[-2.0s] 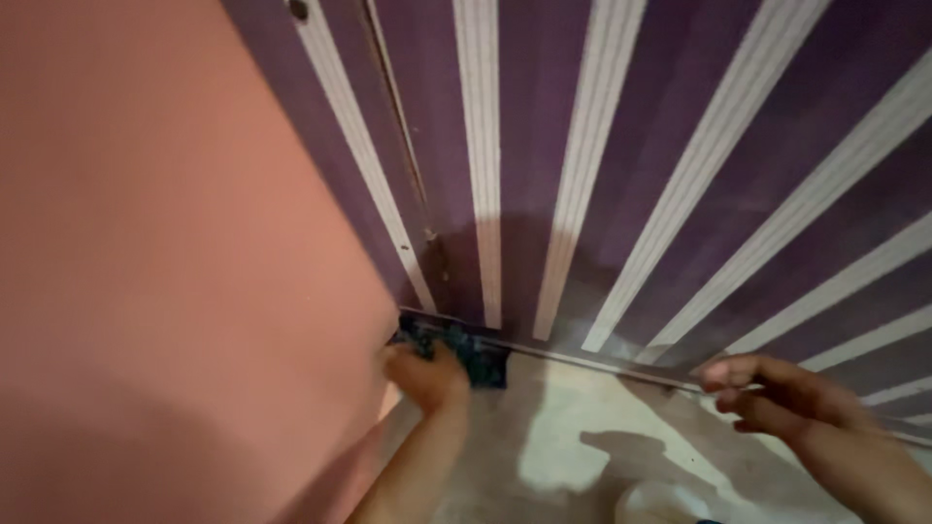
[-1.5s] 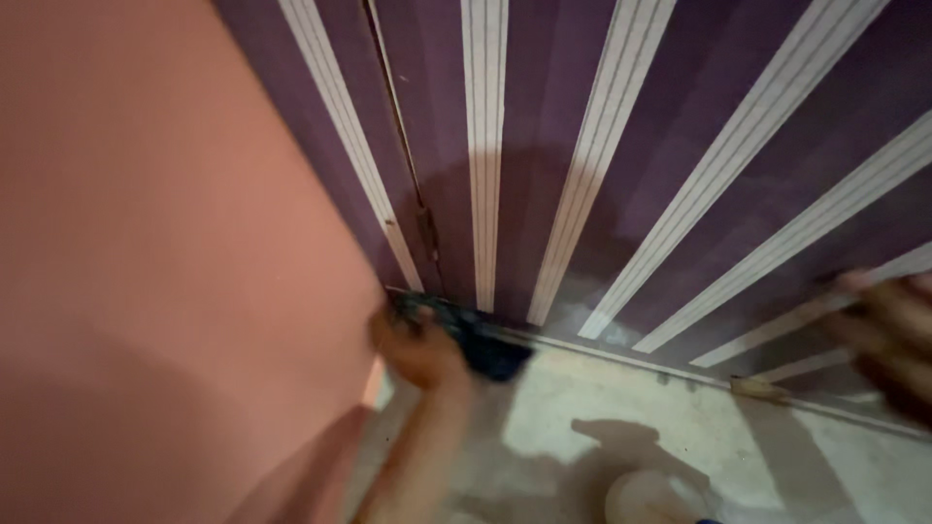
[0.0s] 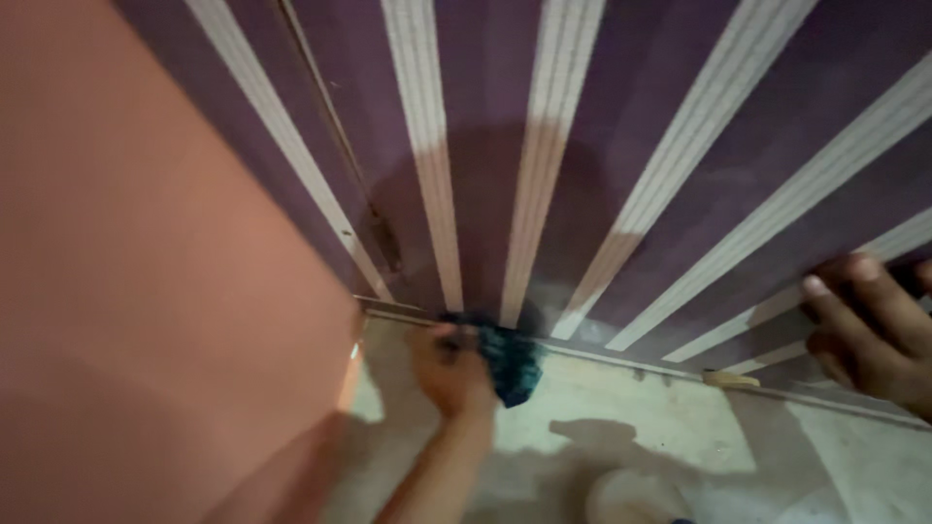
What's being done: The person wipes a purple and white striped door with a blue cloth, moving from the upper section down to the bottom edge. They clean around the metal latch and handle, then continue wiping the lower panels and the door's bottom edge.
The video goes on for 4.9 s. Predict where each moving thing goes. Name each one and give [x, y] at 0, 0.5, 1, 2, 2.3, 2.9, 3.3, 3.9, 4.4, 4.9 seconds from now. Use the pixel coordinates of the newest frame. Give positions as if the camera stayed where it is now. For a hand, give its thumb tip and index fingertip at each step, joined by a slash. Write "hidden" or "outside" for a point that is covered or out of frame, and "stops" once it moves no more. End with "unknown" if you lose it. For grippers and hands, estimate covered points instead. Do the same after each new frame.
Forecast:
blue patterned cloth: [499, 358] [573, 372] [603, 361] [650, 363] [583, 349] [482, 326] [472, 329] [447, 331] [376, 324] [403, 345]
left hand: [463, 330]/[447, 329] [548, 346]/[538, 339] [610, 401]/[617, 387] [642, 398]/[676, 385] [588, 379]/[629, 370] [479, 359]/[526, 346] [489, 359]/[528, 344] [453, 357]/[495, 348] [358, 336]/[342, 274] [396, 332]/[335, 323]
right hand: [814, 337]/[816, 309] [803, 333]/[802, 284] [784, 336]/[787, 270] [807, 309]/[804, 271] [820, 321]/[805, 269] [814, 327]/[815, 267] [833, 334]/[819, 269] [824, 336]/[806, 269] [838, 348]/[822, 285] [840, 357]/[825, 287]

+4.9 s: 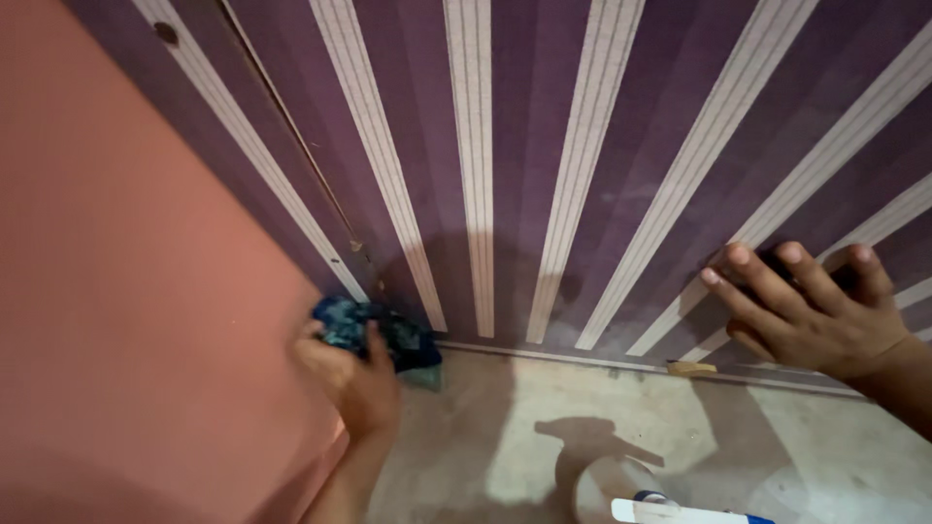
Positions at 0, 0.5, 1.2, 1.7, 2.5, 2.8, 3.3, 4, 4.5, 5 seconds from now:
blue patterned cloth: [379, 333] [397, 341] [531, 372] [582, 342] [486, 299] [537, 317] [502, 316] [586, 334] [549, 313] [687, 339]
left hand: [372, 323]/[318, 315] [353, 324]/[331, 298] [497, 352]/[491, 336] [512, 348]/[479, 293] [374, 289]/[401, 251] [373, 288]/[407, 251] [358, 283]/[399, 246] [386, 284]/[404, 247] [461, 320]/[493, 285] [363, 282]/[431, 251]
right hand: [729, 324]/[714, 269] [736, 319]/[726, 269] [666, 368]/[641, 326] [594, 374]/[561, 334] [461, 346]/[435, 329] [538, 356]/[493, 347] [511, 341]/[472, 329] [593, 362]/[539, 354] [553, 356]/[504, 334] [694, 395]/[650, 365]

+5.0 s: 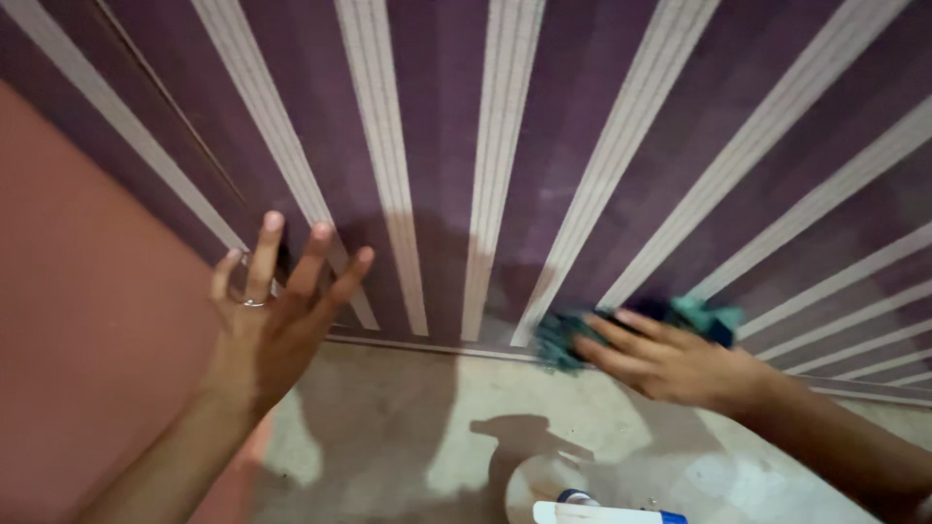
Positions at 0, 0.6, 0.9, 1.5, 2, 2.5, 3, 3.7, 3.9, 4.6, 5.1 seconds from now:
blue patterned cloth: [638, 329] [592, 212] [555, 290] [410, 236] [287, 209] [246, 230] [286, 247] [322, 332] [281, 274] [397, 356] [453, 358]
left hand: [302, 285]/[365, 252] [364, 303]/[334, 233] [434, 337]/[444, 306] [443, 319]/[392, 245] [375, 255]/[349, 269] [285, 278]/[255, 254] [278, 287]/[259, 261] [293, 343]/[293, 305] [269, 303]/[260, 267] [380, 360]/[383, 321] [379, 359]/[378, 328]
right hand: [644, 384]/[603, 356] [567, 306]/[513, 249] [538, 339]/[480, 303] [473, 345]/[422, 275] [589, 271]/[593, 191] [580, 267]/[601, 184] [579, 270]/[600, 187] [569, 264]/[591, 175] [571, 268]/[597, 179] [540, 326]/[517, 260] [485, 362]/[482, 344]

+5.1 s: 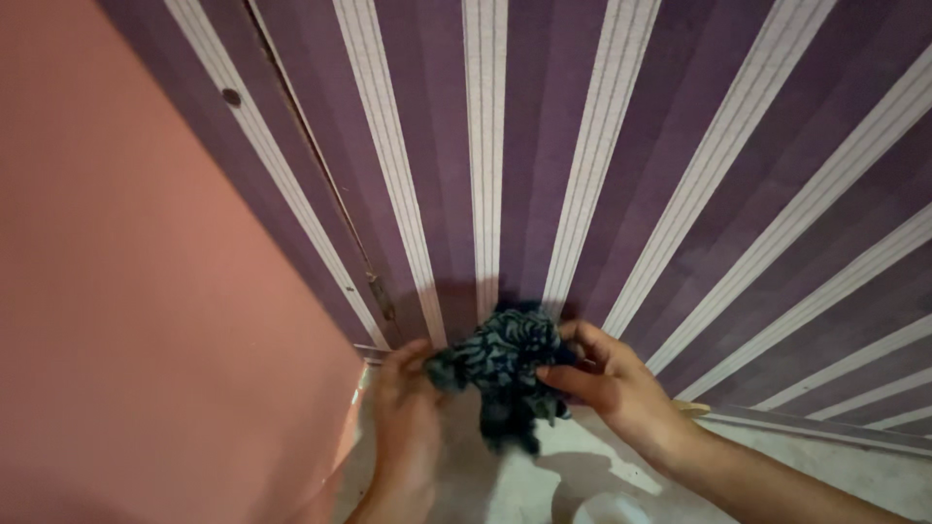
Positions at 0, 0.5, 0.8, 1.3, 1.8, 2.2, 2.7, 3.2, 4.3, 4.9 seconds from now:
blue patterned cloth: [505, 368] [514, 378] [508, 368] [468, 323] [401, 297] [393, 258] [324, 262] [302, 241] [461, 316] [482, 305]
left hand: [434, 368]/[429, 339] [478, 350]/[496, 358] [484, 353]/[459, 335] [484, 365]/[450, 319] [382, 296]/[346, 279] [434, 277]/[395, 236] [341, 278]/[336, 226] [321, 256]/[320, 217] [460, 324]/[463, 299] [513, 314]/[548, 305]
right hand: [541, 371]/[533, 356] [553, 361]/[533, 350] [546, 344]/[522, 349] [513, 343]/[478, 329] [590, 346]/[567, 317] [612, 305]/[574, 264] [600, 302]/[563, 263] [593, 311]/[560, 262] [605, 312]/[571, 268] [624, 338]/[604, 319]

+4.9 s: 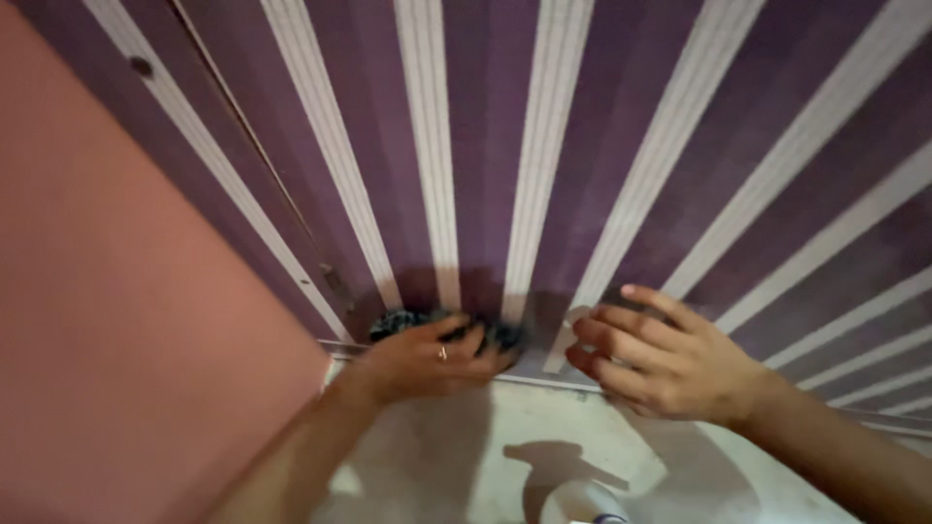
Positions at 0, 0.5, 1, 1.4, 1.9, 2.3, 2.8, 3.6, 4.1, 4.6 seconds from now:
blue patterned cloth: [449, 332] [575, 203] [551, 280] [616, 288] [625, 273] [664, 313] [641, 324] [663, 322] [683, 357] [758, 268]
left hand: [482, 341]/[518, 331] [586, 237]/[651, 245] [567, 319]/[579, 326] [589, 306]/[597, 286] [598, 381]/[580, 281] [574, 324]/[599, 281] [532, 205]/[576, 174] [516, 200]/[569, 168] [530, 192]/[577, 165] [510, 192]/[561, 164]
right hand: [598, 368]/[576, 348] [605, 363]/[589, 344] [619, 369]/[621, 332] [607, 366]/[610, 331] [574, 330]/[587, 278] [630, 380]/[625, 319] [655, 373]/[629, 343] [670, 360]/[644, 338] [725, 387]/[684, 367] [741, 319]/[712, 286]

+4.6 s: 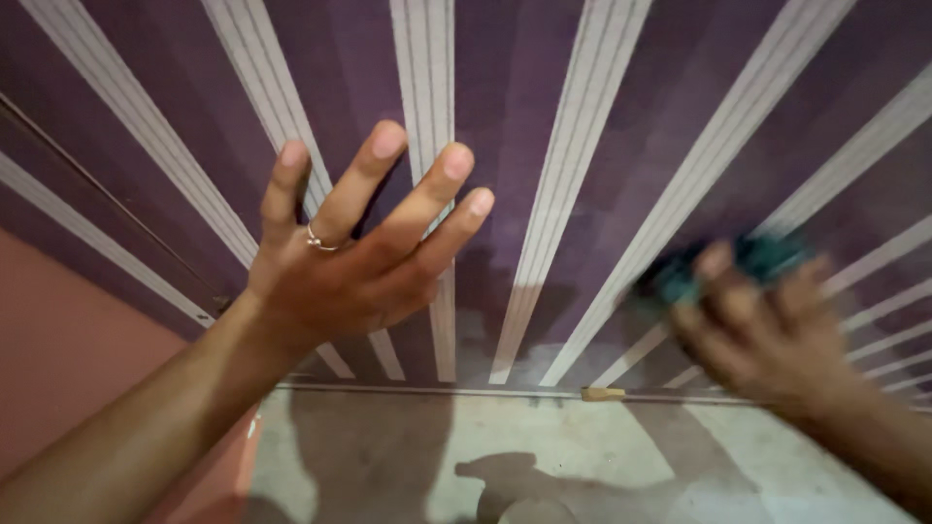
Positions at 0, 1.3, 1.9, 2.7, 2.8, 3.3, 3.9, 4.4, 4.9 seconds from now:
blue patterned cloth: [721, 272] [482, 353] [435, 303] [682, 252] [664, 263] [624, 266] [616, 288] [719, 209] outside
white and blue spray bottle: [536, 514] [536, 514] [514, 501] [493, 489] [447, 465] [286, 438] [230, 477] [250, 468] [250, 468]
left hand: [419, 228]/[476, 191] [379, 270]/[421, 230] [314, 380]/[309, 313] [489, 476]/[466, 408] [462, 470]/[435, 412] [296, 459]/[257, 436] [384, 511]/[351, 436] [453, 324]/[389, 193] [460, 300]/[455, 146]
right hand: [708, 329]/[674, 297] [544, 384]/[481, 378] [486, 359]/[440, 318] [644, 293]/[634, 253] [628, 301]/[615, 262] [610, 311]/[585, 276] [598, 357]/[565, 309] [661, 260]/[648, 186] [850, 91]/outside

